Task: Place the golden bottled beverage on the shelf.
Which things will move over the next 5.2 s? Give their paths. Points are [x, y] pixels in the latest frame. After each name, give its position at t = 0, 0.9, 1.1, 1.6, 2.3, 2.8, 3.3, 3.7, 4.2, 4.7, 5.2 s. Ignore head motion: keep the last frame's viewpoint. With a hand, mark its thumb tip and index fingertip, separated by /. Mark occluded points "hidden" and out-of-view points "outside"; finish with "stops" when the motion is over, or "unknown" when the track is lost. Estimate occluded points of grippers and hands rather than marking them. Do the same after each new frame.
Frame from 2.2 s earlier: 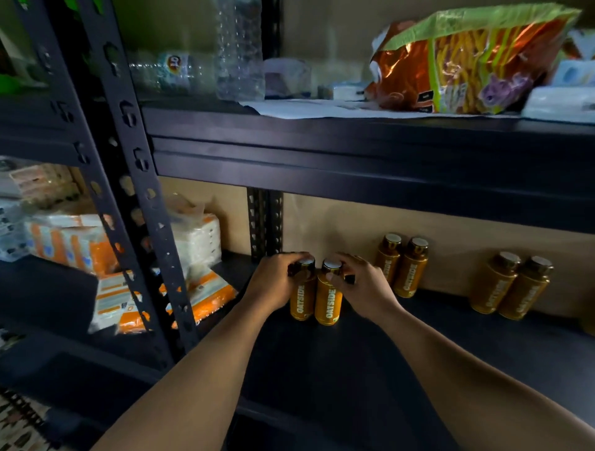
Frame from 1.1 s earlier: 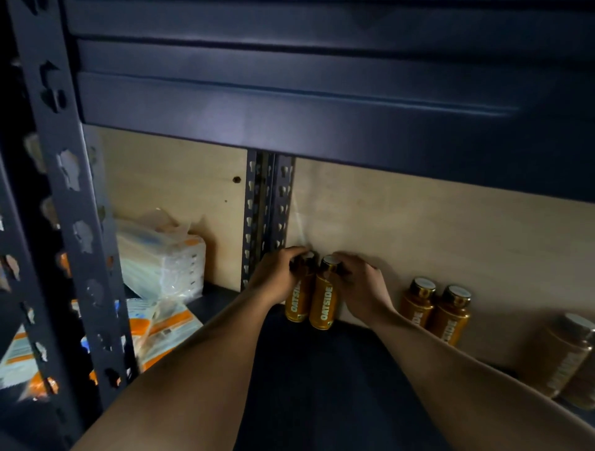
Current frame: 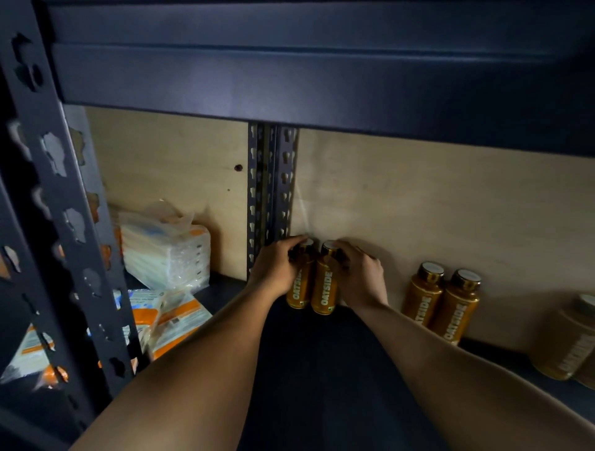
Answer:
left hand: [300, 256]/[305, 232] [350, 390]/[342, 388] outside unknown
right hand: [329, 254]/[330, 240] [363, 399]/[359, 387] outside unknown

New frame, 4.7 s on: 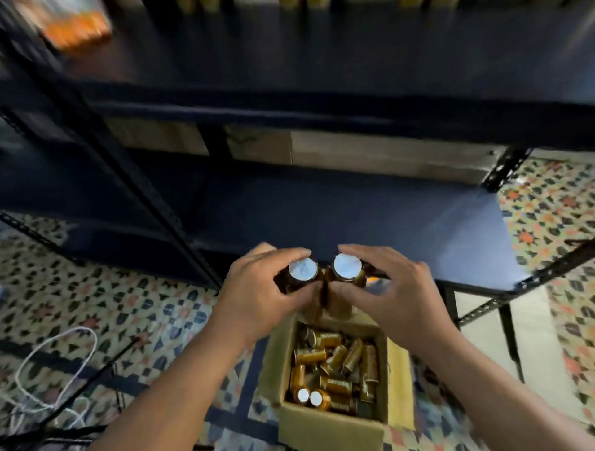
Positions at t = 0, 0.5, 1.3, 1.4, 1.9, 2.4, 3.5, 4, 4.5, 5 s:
golden Oatside bottle: [304, 284] hidden outside outside outside outside outside outside outside outside
golden Oatside bottle: [344, 284] hidden outside outside outside outside outside outside outside outside

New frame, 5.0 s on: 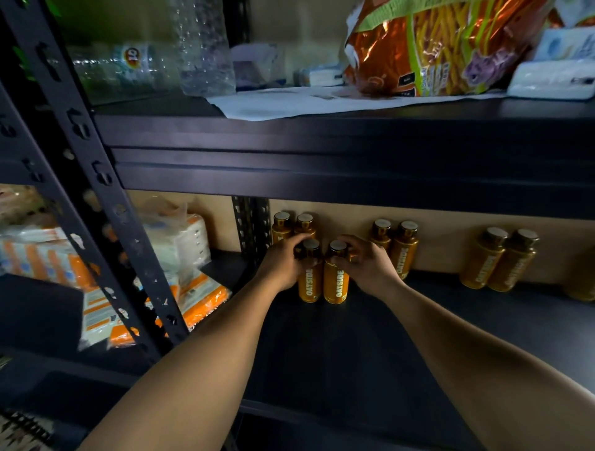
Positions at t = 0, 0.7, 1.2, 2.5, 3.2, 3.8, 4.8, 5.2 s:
golden Oatside bottle: [336, 274] [342, 272] [343, 272] [344, 263] stops
left hand: [315, 258]/[310, 230] [321, 256]/[317, 230] [320, 256]/[316, 229] [369, 391]/[362, 352] outside outside outside outside
right hand: [332, 257]/[337, 237] [340, 256]/[346, 236] [340, 257]/[347, 232] [385, 416]/[380, 379] outside outside outside outside

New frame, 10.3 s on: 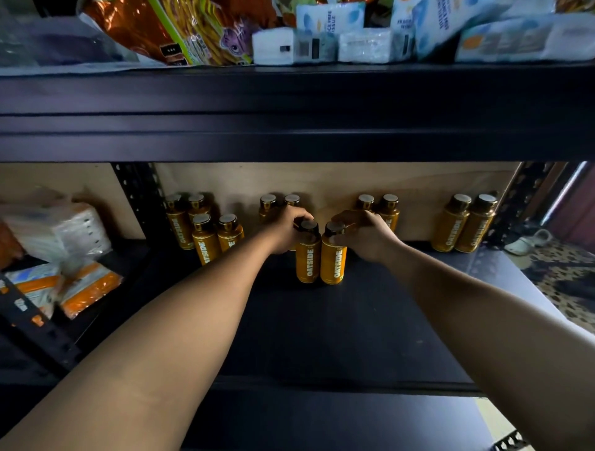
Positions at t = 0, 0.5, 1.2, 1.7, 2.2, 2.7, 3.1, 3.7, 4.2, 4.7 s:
left hand: [310, 234]/[314, 223] [308, 235]/[314, 222] [312, 237]/[311, 213] [308, 238]/[310, 215] [308, 238]/[312, 215] [311, 240]/[310, 215] [311, 275]/[309, 259] outside outside outside
right hand: [329, 237]/[333, 220] [328, 237]/[332, 221] [329, 235]/[331, 221] [333, 234]/[331, 219] [332, 234]/[332, 217] [331, 237]/[335, 215] [333, 279]/[334, 267] outside outside outside

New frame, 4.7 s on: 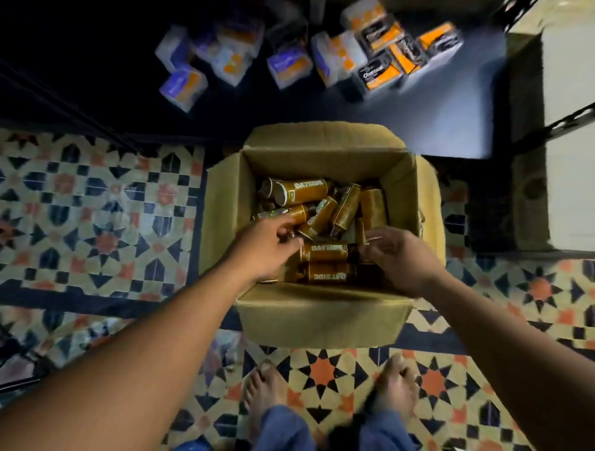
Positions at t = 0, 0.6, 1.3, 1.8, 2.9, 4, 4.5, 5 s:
golden Oatside bottle: [302, 192] [314, 195] [322, 212] [329, 227] hidden hidden hidden hidden
golden Oatside bottle: [373, 208] [370, 203] [346, 217] [350, 230] hidden hidden hidden hidden
left hand: [302, 238]/[297, 213] [314, 203]/[304, 170] [323, 222]/[311, 185] [338, 233]/[329, 195] unknown
right hand: [363, 246]/[362, 232] [358, 207]/[378, 181] [335, 216]/[364, 178] [344, 226]/[364, 192] unknown

